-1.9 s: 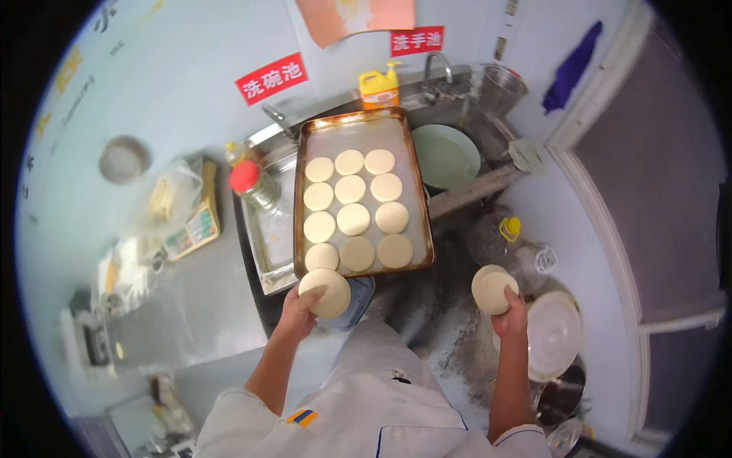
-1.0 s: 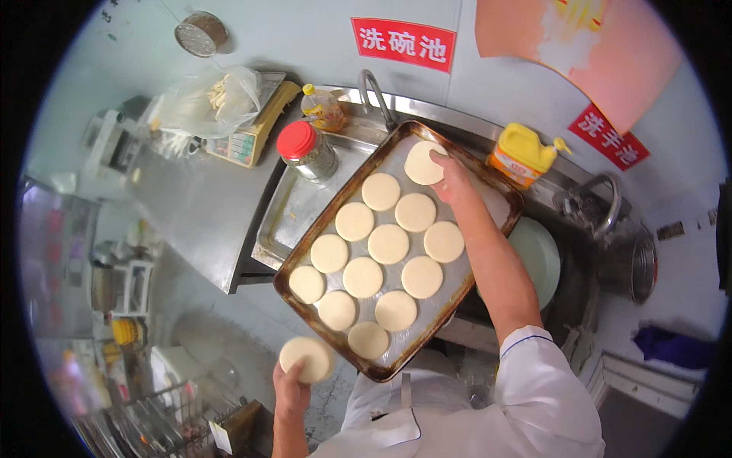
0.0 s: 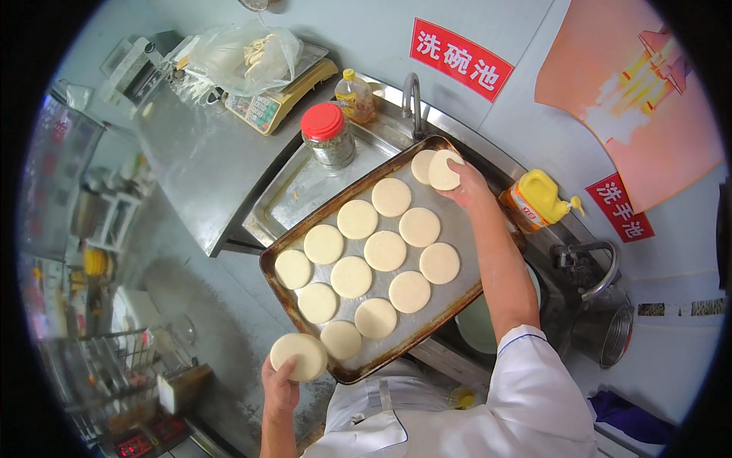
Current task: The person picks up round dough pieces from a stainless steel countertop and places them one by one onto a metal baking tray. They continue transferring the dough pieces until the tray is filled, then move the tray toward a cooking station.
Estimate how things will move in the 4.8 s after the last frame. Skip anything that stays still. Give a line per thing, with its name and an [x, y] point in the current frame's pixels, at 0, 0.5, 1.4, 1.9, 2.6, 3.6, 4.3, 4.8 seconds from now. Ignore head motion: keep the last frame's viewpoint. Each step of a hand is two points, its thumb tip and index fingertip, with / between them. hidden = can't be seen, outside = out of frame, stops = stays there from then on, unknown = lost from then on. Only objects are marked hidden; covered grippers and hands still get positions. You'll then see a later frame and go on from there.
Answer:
round dough piece: [445, 169] [458, 193] stops
round dough piece: [302, 358] [307, 358] [327, 344] [457, 261] [495, 238] stops
round dough piece: [295, 356] [300, 356] [319, 341] [451, 255] [420, 249] [410, 261] [503, 245] [502, 253]
round dough piece: [439, 263] [439, 263] [439, 263] [439, 263] [439, 263] [439, 263] [445, 264] [448, 282]
left hand: [293, 359]/[291, 344] [296, 358]/[294, 344] [319, 343]/[318, 326] [455, 255]/[443, 235] [417, 248]/[414, 238] [405, 259]/[401, 250] [437, 256]/[441, 245] [453, 269]/[456, 266]
right hand: [448, 161]/[449, 157] [462, 189]/[463, 184] [468, 209]/[474, 198] [480, 250]/[454, 242] [497, 231]/[496, 224] [508, 238]/[504, 228] [510, 239]/[506, 230] [512, 246]/[506, 238]

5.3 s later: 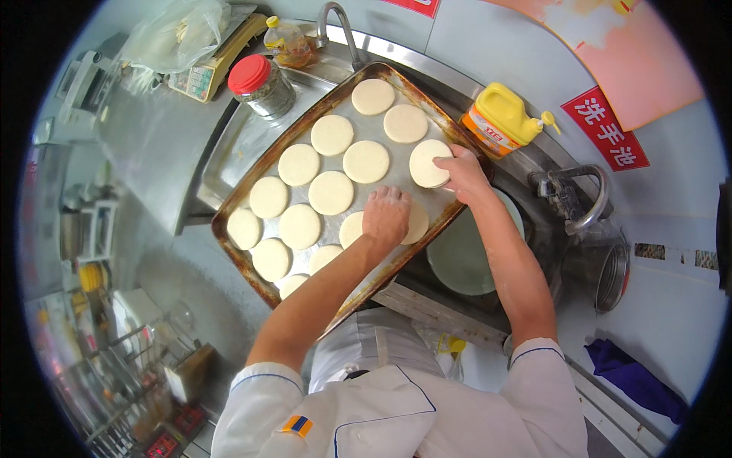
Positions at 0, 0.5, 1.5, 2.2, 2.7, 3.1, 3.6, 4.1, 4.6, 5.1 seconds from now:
round dough piece: [431, 164] [418, 172] [392, 181] hidden hidden hidden hidden hidden hidden hidden
round dough piece: hidden hidden hidden [104, 115] [104, 115] [104, 115] [104, 115] [136, 102] [116, 115] [95, 130]
left hand: [400, 211]/[404, 202] [377, 197]/[377, 188] [286, 277]/[276, 262] [177, 356]/[177, 353] [192, 341]/[200, 348] [153, 297]/[156, 298] [105, 236]/[108, 240] [113, 235]/[116, 240] [97, 196]/[101, 199] [97, 178]/[99, 180]
right hand: [433, 158]/[433, 149] [427, 172]/[428, 156] [423, 220]/[425, 213] [148, 286]/[152, 283] [102, 218]/[105, 219] [95, 180]/[100, 180] [109, 118]/[113, 117] [143, 92]/[147, 87] [135, 97]/[143, 92] [123, 104]/[131, 99]

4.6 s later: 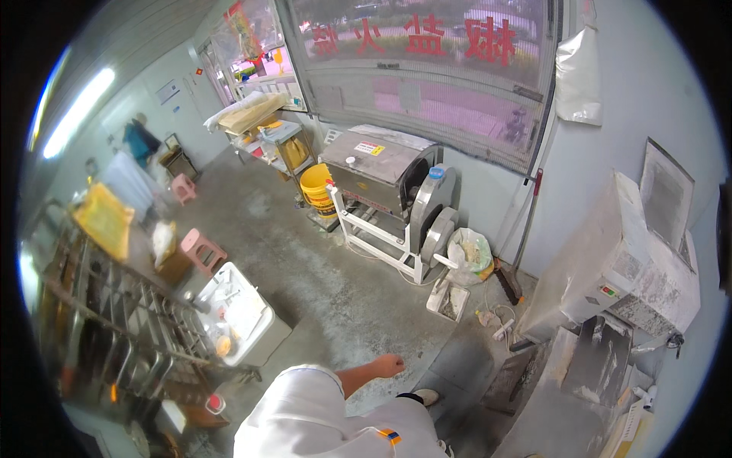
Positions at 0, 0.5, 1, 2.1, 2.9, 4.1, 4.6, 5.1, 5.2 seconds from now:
round dough piece: [526, 450] [517, 444] [504, 435] [453, 353] [394, 293] [292, 383] [334, 359] [259, 394] [249, 395]
left hand: [404, 369]/[399, 369] [439, 369]/[436, 366] [505, 423]/[504, 425] [446, 370]/[457, 359] [394, 305]/[391, 295] [251, 441]/[246, 438] outside outside outside
right hand: outside outside [515, 448]/[520, 439] [490, 362]/[465, 344] [420, 280]/[395, 292] [295, 379]/[295, 376] [328, 364]/[332, 357] [258, 398]/[258, 393] [247, 402]/[247, 398]

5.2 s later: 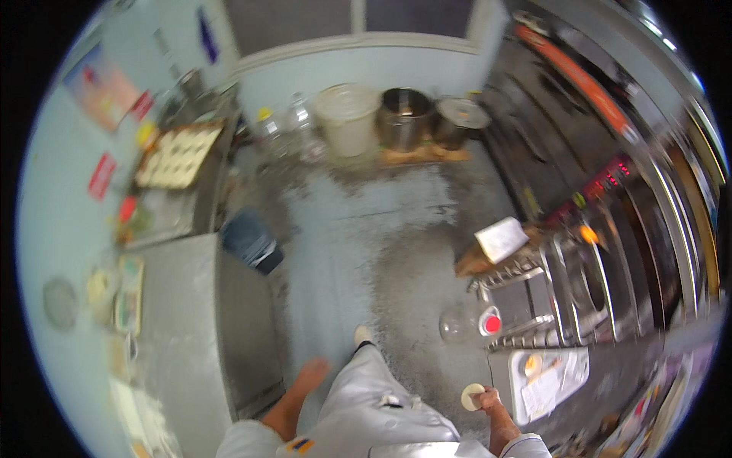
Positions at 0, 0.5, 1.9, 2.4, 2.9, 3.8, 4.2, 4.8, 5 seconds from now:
round dough piece: [474, 397] [450, 282] [273, 114] [257, 118] [259, 114] stops
left hand: [327, 368]/[324, 367] [296, 241]/[293, 243] [211, 152]/[208, 159] [210, 154]/[210, 158] [210, 152]/[211, 155] [200, 157]/[200, 163] [199, 156]/[198, 162] stops
right hand: [469, 396]/[472, 391] [447, 280]/[448, 276] [271, 114]/[271, 116] [255, 117]/[255, 120] [257, 114]/[258, 116] stops

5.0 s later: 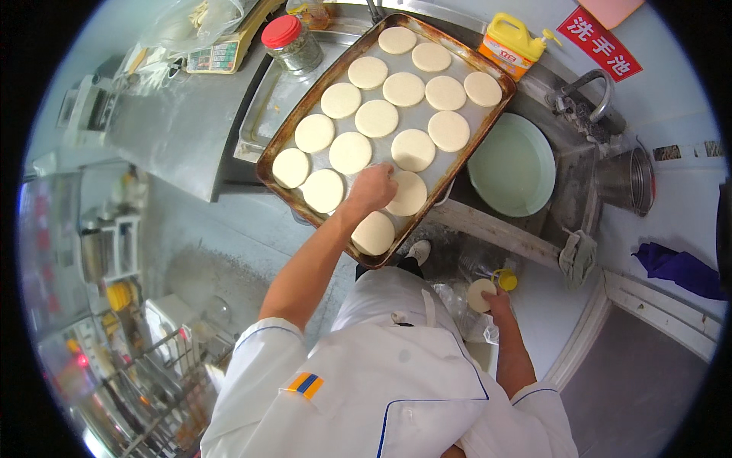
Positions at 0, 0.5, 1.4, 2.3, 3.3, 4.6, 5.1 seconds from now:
round dough piece: [482, 295] [498, 295] [508, 228] [484, 209] [489, 225] [495, 213] [500, 211]
left hand: [389, 179]/[389, 172] [388, 158]/[387, 149] [386, 133]/[384, 122] [324, 174]/[314, 166] [365, 91]/[351, 84] [354, 75]/[347, 80] [361, 64]/[353, 63]
right hand: [482, 293]/[485, 287] [502, 294]/[504, 287] [519, 227]/[512, 216] [497, 206]/[487, 194] [500, 223]/[496, 213] [507, 212]/[500, 202] [511, 209]/[504, 200]

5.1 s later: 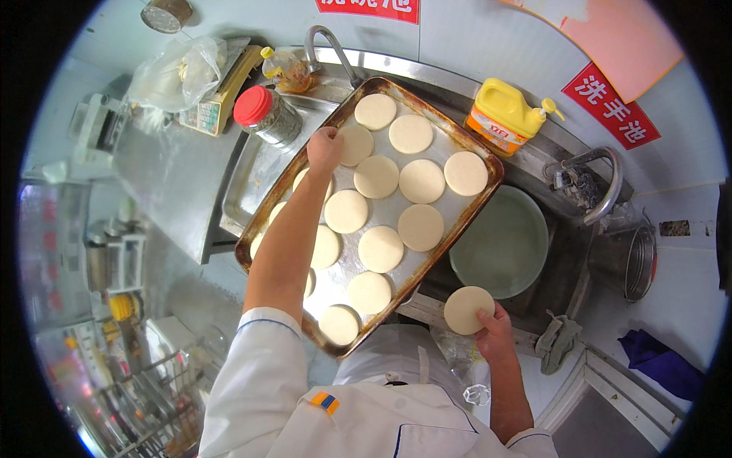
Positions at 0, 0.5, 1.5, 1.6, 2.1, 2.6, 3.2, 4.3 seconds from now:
round dough piece: [469, 310] [461, 312] [434, 317] [433, 318] [435, 315] [444, 314] [438, 318] [432, 313]
round dough piece: [311, 184] [311, 184] [312, 187] [313, 187] [318, 183] [325, 173] stops
round dough piece: [278, 213] [278, 213] [278, 213] [278, 213] [278, 213] [278, 213] [289, 220] [300, 207]
left hand: [340, 136]/[334, 132] [355, 181]/[345, 174] [310, 200]/[298, 192] [309, 192]/[296, 188] [309, 183]/[302, 184] [311, 164]/[307, 159] [278, 213]/[271, 212] [289, 198]/[283, 194]
right hand: [480, 310]/[477, 297] [471, 312]/[469, 299] [446, 318]/[442, 302] [445, 319]/[441, 303] [447, 317]/[443, 301] [456, 314]/[453, 301] [450, 318]/[446, 304] [445, 313]/[440, 299]

